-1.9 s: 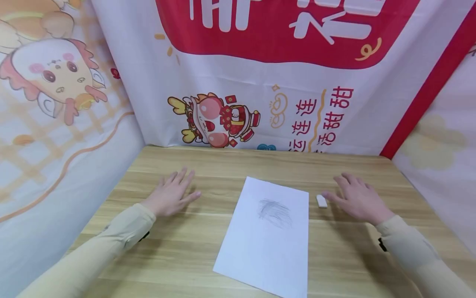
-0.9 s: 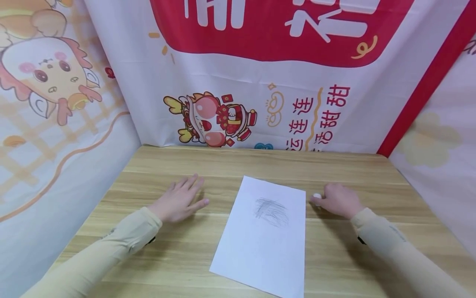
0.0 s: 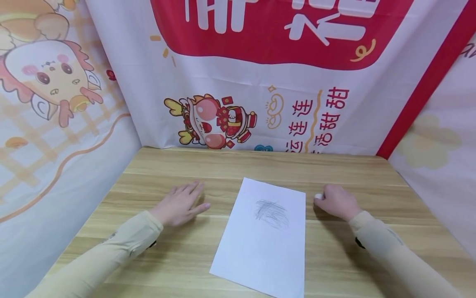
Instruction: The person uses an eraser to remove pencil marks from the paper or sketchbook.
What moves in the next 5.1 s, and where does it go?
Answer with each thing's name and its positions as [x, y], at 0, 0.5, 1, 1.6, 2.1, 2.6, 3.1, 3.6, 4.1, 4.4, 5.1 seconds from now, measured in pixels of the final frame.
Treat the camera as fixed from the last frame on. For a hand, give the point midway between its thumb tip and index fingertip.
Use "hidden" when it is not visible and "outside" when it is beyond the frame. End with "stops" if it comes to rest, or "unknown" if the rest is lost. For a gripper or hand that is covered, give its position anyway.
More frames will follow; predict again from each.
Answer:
small white eraser: [318, 197] [322, 190] [314, 190] [294, 202] [285, 205] [285, 207] [285, 206] [285, 210] [288, 215] [286, 208] [289, 216]
left hand: [203, 194] [207, 196] [215, 196] [243, 201] [260, 209] [263, 215] stops
right hand: [317, 201] [319, 193] [312, 193] [291, 204] [282, 206] [281, 207] [283, 210] [284, 214] [286, 216] [284, 212] [286, 217]

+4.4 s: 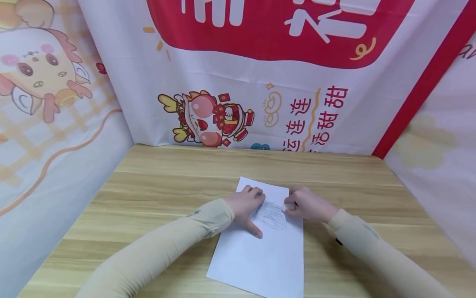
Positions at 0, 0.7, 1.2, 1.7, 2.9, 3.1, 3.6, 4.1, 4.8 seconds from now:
small white eraser: [284, 209] [288, 217] [285, 211] [283, 212] [284, 223] [284, 212] [288, 220] [287, 216] [289, 225]
right hand: [282, 213] [284, 218] [280, 215] [278, 217] [280, 224] [280, 218] [282, 223] [285, 220] [286, 228]

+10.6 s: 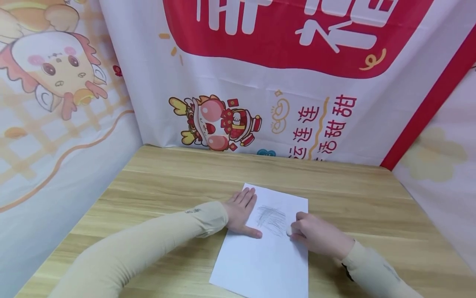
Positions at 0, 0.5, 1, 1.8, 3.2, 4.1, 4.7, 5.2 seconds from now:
small white eraser: [289, 231] [289, 231] [287, 236] [288, 230] [293, 233] [294, 242] [293, 234] [290, 224]
right hand: [290, 236] [289, 239] [288, 240] [288, 238] [294, 240] [300, 242] [295, 237] [291, 233]

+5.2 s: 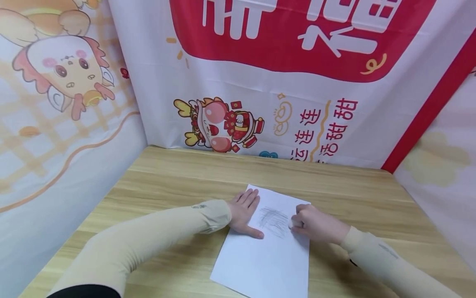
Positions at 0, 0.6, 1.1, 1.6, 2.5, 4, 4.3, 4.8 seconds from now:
small white eraser: [292, 223] [291, 219] [292, 216] [292, 222] [287, 210] [290, 233] [288, 211] [288, 206]
right hand: [293, 233] [293, 226] [295, 222] [295, 222] [291, 215] [293, 234] [285, 216] [285, 208]

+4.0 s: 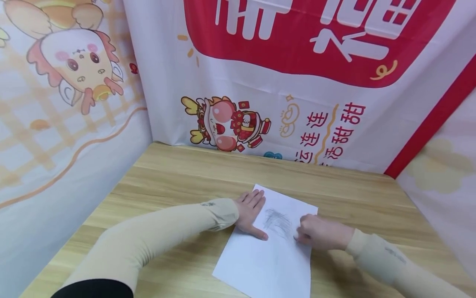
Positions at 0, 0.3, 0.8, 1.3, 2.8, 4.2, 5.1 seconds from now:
small white eraser: [296, 235] [294, 213] [294, 207] [290, 211] [294, 219] [295, 219] [291, 215]
right hand: [299, 236] [291, 218] [291, 210] [286, 210] [289, 217] [291, 216] [286, 216]

